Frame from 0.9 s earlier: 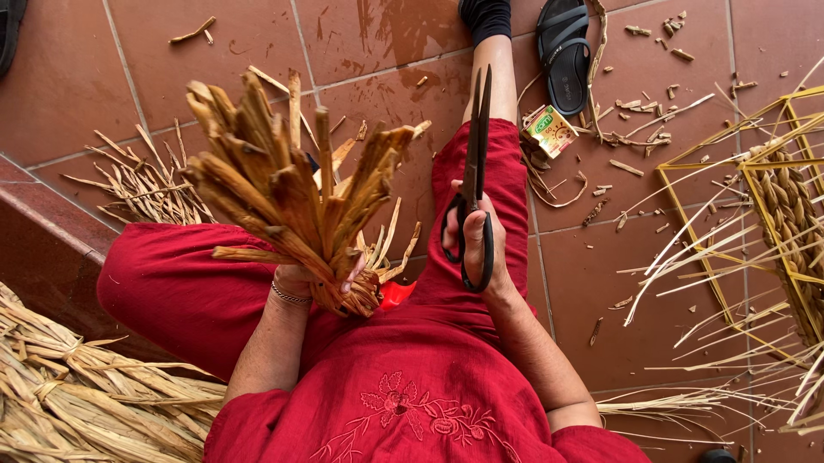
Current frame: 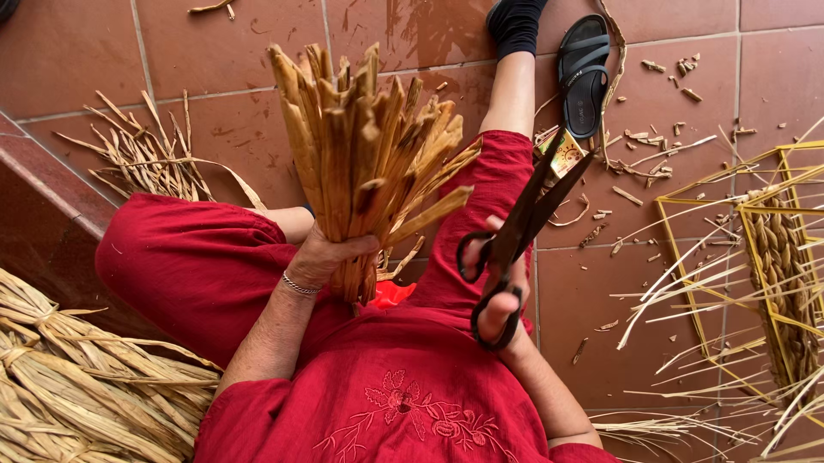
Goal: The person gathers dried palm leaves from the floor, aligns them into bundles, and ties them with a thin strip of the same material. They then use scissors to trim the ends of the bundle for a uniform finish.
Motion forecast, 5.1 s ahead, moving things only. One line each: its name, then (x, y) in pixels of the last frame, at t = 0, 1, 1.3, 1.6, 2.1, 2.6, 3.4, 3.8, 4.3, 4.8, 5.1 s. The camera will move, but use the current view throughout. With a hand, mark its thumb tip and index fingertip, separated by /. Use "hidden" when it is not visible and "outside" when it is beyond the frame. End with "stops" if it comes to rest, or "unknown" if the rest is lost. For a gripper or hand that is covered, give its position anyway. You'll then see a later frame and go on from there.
bundle of dried palm leaves: (354, 174) (387, 166) (394, 162) (395, 171) (401, 175) (407, 180) (406, 180) (406, 181) (393, 185) (398, 207) (406, 199)
large black scissors: (515, 234) (457, 227) (464, 221) (487, 220) (454, 226) (450, 220) (448, 218) (450, 219) (499, 200) (500, 207) (532, 197)
left hand: (372, 243)/(372, 210) (400, 230)/(403, 214) (403, 223)/(403, 209) (407, 226)/(401, 213) (407, 230)/(400, 216) (408, 237)/(401, 224) (410, 238)/(403, 223) (409, 238)/(403, 225) (398, 241)/(396, 222) (392, 262)/(397, 239) (397, 246)/(397, 226)
right hand: (509, 301)/(492, 216) (446, 267)/(454, 214) (457, 262)/(454, 211) (472, 265)/(474, 203) (453, 274)/(447, 214) (430, 251)/(458, 201) (440, 265)/(451, 201) (442, 254)/(445, 211) (494, 247)/(494, 184) (485, 239)/(503, 183) (515, 234)/(517, 183)

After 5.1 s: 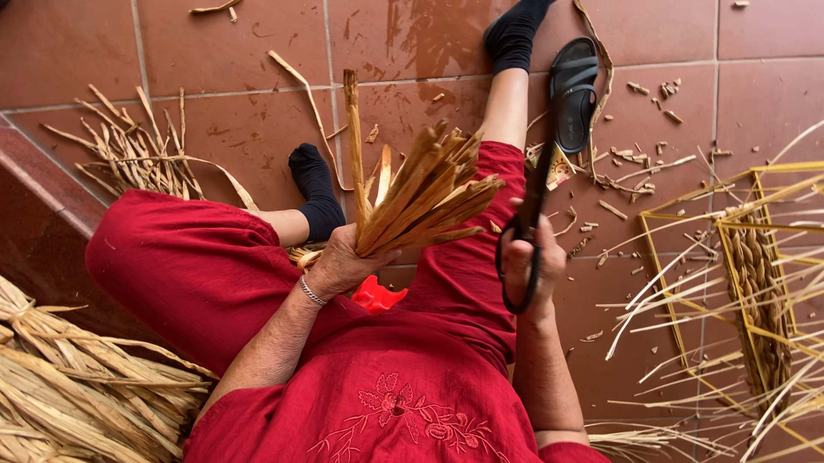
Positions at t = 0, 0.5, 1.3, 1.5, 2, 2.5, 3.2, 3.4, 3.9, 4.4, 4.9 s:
bundle of dried palm leaves: (406, 208) (410, 209) (415, 217) (414, 217) (414, 217) (351, 165) (358, 180) (364, 178) (355, 181) (358, 182) (375, 182)
large black scissors: (530, 212) (453, 230) (457, 220) (457, 220) (458, 217) (523, 193) (441, 172) (446, 167) (455, 174) stops
left hand: (395, 254)/(395, 234) (393, 249)/(385, 210) (394, 250)/(388, 222) (393, 250)/(387, 225) (394, 250)/(387, 228) (361, 222)/(347, 185) (340, 223)/(361, 207) (362, 242)/(369, 215) (356, 229)/(358, 203) (370, 239)/(361, 203) (391, 261)/(388, 221)
right hand: (514, 247)/(516, 198) (463, 278)/(454, 210) (461, 269)/(461, 199) (464, 268)/(460, 195) (450, 246)/(460, 205) (509, 214)/(494, 192) (389, 217)/(413, 170) (389, 204)/(406, 173) (407, 204)/(411, 186) (404, 203)/(412, 182) (398, 210)/(423, 179)

